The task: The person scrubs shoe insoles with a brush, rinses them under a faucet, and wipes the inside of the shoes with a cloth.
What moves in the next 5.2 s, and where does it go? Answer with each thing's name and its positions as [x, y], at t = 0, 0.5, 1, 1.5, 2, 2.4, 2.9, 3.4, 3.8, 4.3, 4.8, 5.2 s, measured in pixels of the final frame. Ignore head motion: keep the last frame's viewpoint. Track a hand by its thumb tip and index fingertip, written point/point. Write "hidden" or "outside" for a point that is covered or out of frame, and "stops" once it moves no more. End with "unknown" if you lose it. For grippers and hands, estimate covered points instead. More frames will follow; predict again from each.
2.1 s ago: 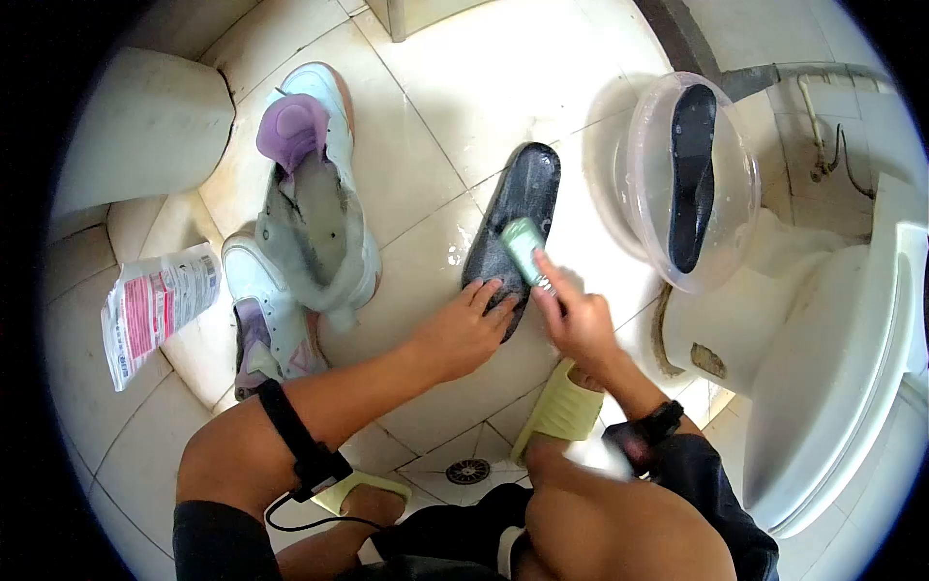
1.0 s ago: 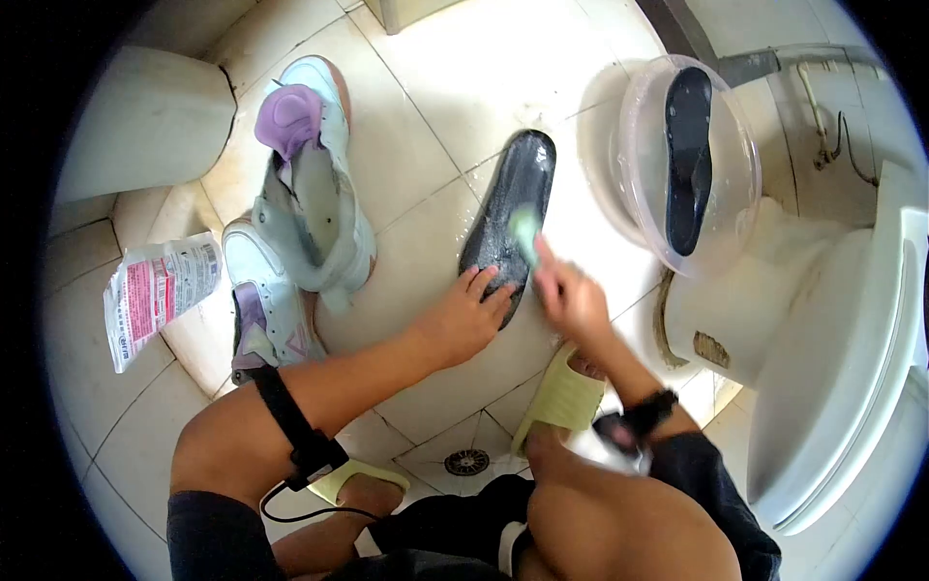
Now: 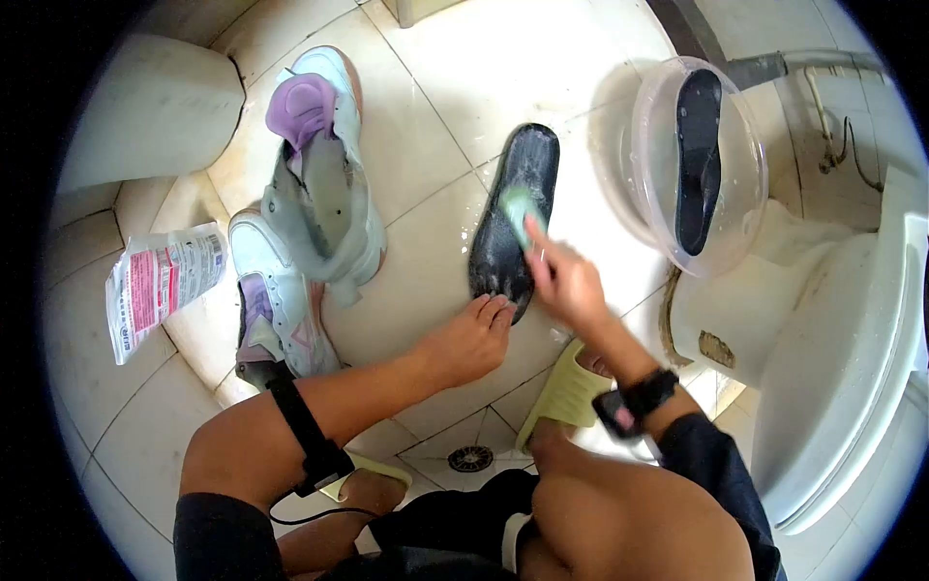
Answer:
green scrub brush: [527, 228] [524, 257] [537, 200] [535, 163] [535, 176] [532, 260] [529, 288] [516, 227] [539, 158] [549, 172] [549, 152] [526, 225]
right hand: [531, 255]/[529, 214] [532, 282]/[527, 245] [541, 229]/[540, 191] [535, 190]/[533, 157] [544, 202]/[539, 171] [548, 283]/[538, 248] [542, 312]/[531, 274] [522, 258]/[519, 217] [543, 186]/[543, 152] [553, 203]/[553, 168] [553, 182]/[552, 148] [541, 250]/[533, 213]

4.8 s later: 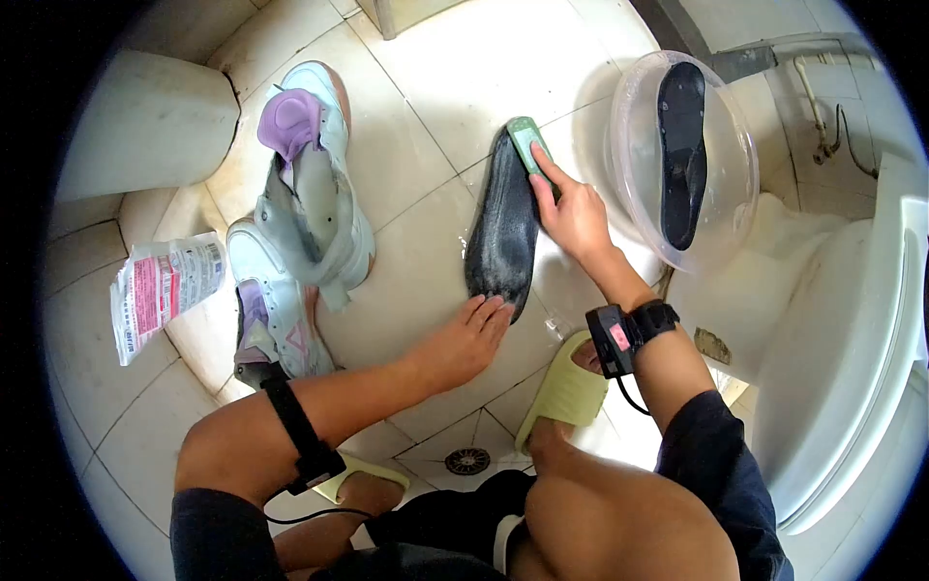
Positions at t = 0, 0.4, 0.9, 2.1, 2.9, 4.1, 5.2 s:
black and blue insole: [502, 222] [505, 222] [505, 222] [501, 221] [509, 216] [504, 218] [510, 200]
green scrub brush: [531, 154] [511, 226] [506, 271] [528, 153] [508, 306] [521, 170] [570, 204]
left hand: [485, 344]/[502, 313] [485, 350]/[502, 316] [480, 352]/[495, 316] [480, 346]/[496, 309] [475, 354]/[492, 318] [482, 346]/[499, 309] [486, 274]/[486, 264]
right hand: [536, 183]/[534, 150] [526, 250]/[518, 214] [523, 288]/[504, 258] [530, 181]/[532, 147] [524, 335]/[505, 300] [528, 192]/[525, 155] [563, 241]/[573, 199]

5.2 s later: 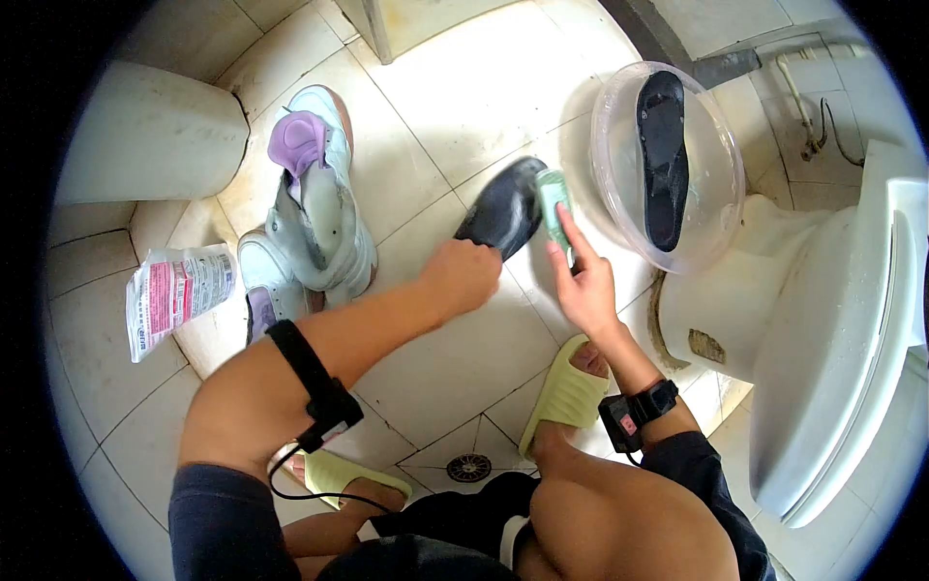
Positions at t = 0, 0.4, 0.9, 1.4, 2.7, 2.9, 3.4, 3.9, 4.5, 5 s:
black and blue insole: [502, 212] [494, 231] [491, 274] [528, 149] [541, 96] stops
green scrub brush: [556, 212] [510, 239] [526, 253] outside hidden hidden outside outside outside outside
left hand: [481, 283]/[481, 274] [458, 330]/[480, 295] [460, 334]/[482, 307] [501, 248]/[516, 217] [517, 168]/[529, 149] stops
right hand: [551, 247]/[559, 208] [521, 264]/[510, 231] [547, 248]/[551, 220] outside unknown

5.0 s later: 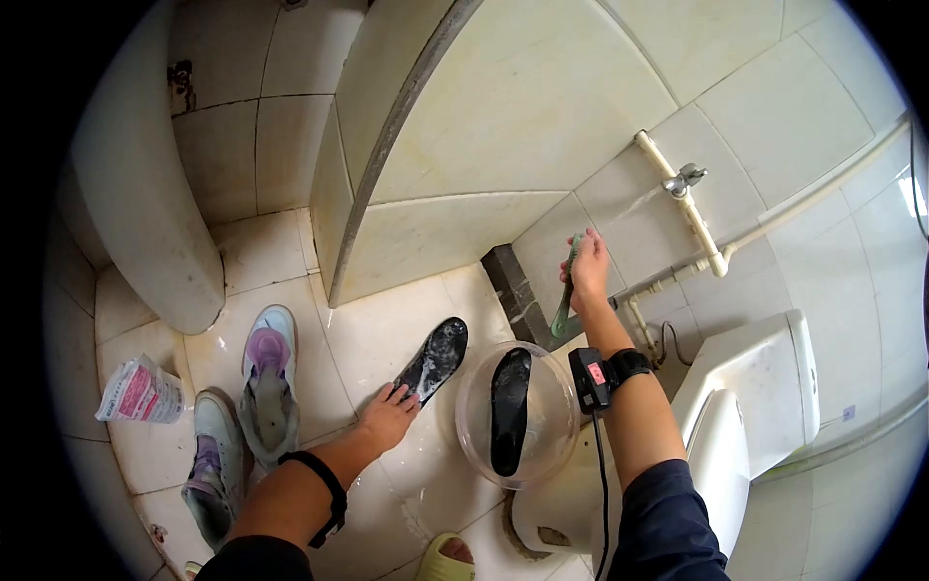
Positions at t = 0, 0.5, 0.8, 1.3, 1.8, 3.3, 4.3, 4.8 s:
black and blue insole: [434, 363] [456, 336] [463, 329] [502, 303] [510, 289] [524, 290] [538, 273] [554, 268]
green scrub brush: [568, 286] [532, 330] [491, 371] [494, 353] [520, 338] [544, 338] [543, 341] [547, 333]
left hand: [403, 416]/[414, 402] [433, 371]/[440, 355] [435, 342]/[429, 333] [511, 288]/[493, 303] [491, 305]/[477, 312] [487, 307]/[490, 292] [508, 287]/[496, 270] [511, 296]/[507, 277]
right hand: [595, 223]/[573, 237] [545, 265]/[538, 275] [499, 315]/[494, 322] [517, 285]/[503, 289] [537, 267]/[528, 262] [557, 268]/[553, 257] [560, 264]/[553, 271] [590, 261]/[592, 262]

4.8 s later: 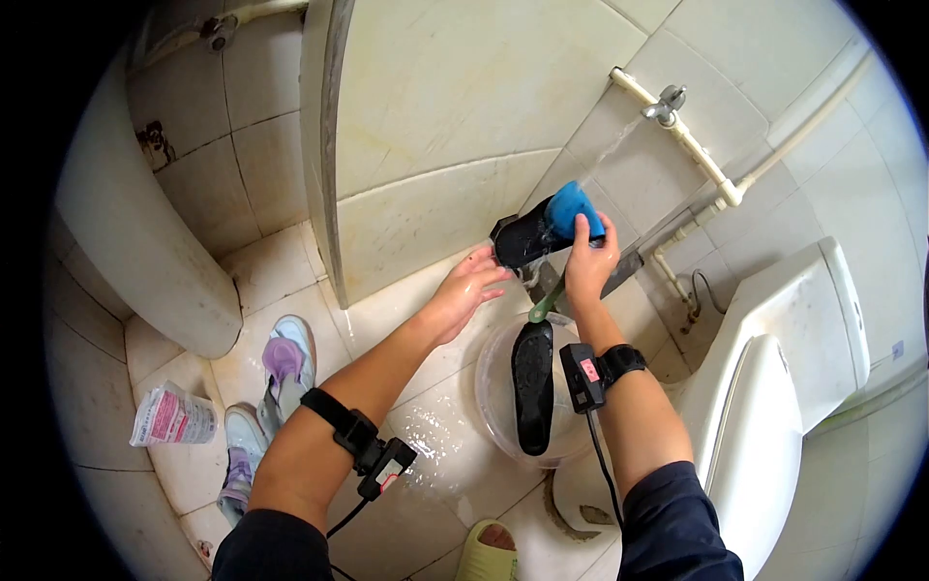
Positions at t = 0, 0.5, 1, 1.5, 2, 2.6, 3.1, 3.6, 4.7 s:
black and blue insole: [549, 227] [500, 248] [544, 231] [547, 229] [558, 222] [552, 211] [543, 195] [595, 183] [473, 219]
green scrub brush: [553, 296] [525, 302] [542, 296] [544, 296] [546, 278] [539, 267] [549, 252] [591, 238] [481, 297]
left hand: [502, 262]/[499, 245] [494, 240]/[493, 242] [503, 252]/[498, 273] [485, 274]/[486, 263] [489, 268]/[490, 267] [456, 280]/[459, 286] [434, 288]/[440, 295] [428, 295]/[435, 301] [378, 301]/[386, 298]
right hand: [584, 212]/[589, 213] [491, 289]/[506, 264] [557, 220]/[556, 223] [567, 201]/[562, 225] [570, 196]/[575, 206] [578, 178]/[572, 199] [561, 162]/[576, 155] [620, 152]/[633, 149] [479, 170]/[488, 180]

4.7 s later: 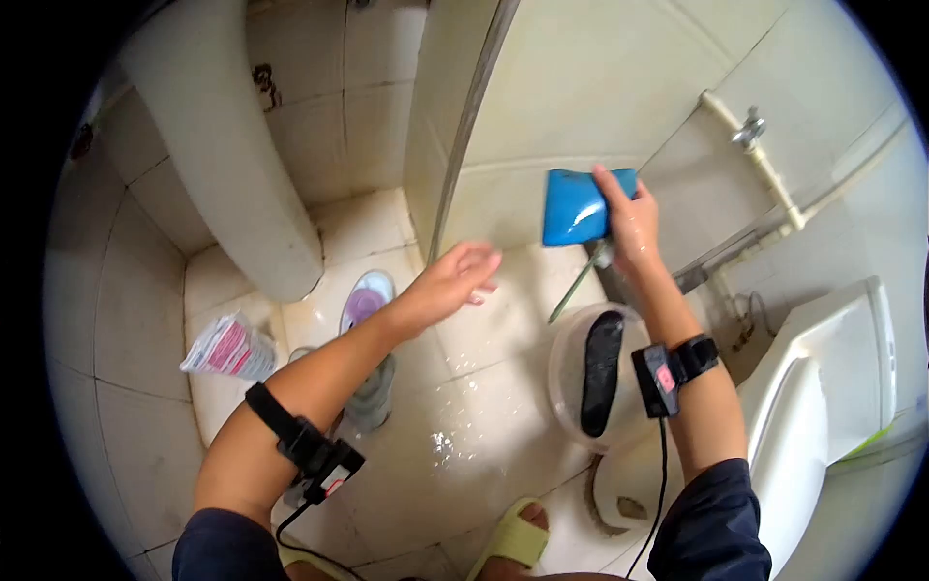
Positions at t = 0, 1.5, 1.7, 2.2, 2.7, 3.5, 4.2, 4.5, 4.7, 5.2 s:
black and blue insole: [581, 206] [471, 386] [471, 386] [466, 392] [468, 381] [470, 387] [467, 396] stops
green scrub brush: [584, 275] [505, 444] [500, 410] [496, 396] [489, 381] [482, 401] [480, 391] [490, 350] [469, 400] [495, 365]
left hand: [491, 263]/[492, 263] [504, 419]/[496, 409] [498, 429]/[496, 431] [461, 445]/[465, 417] [461, 437]/[463, 410] [458, 444]/[463, 417] [456, 464]/[462, 430] stops
right hand: [599, 163]/[600, 173] [530, 376]/[519, 389] [546, 365]/[531, 370] [502, 406]/[505, 385] [491, 395]/[495, 371] [485, 408]/[489, 383] [481, 405]/[484, 381] [487, 361]/[495, 341] [473, 418]/[477, 388] [497, 378]/[501, 358]

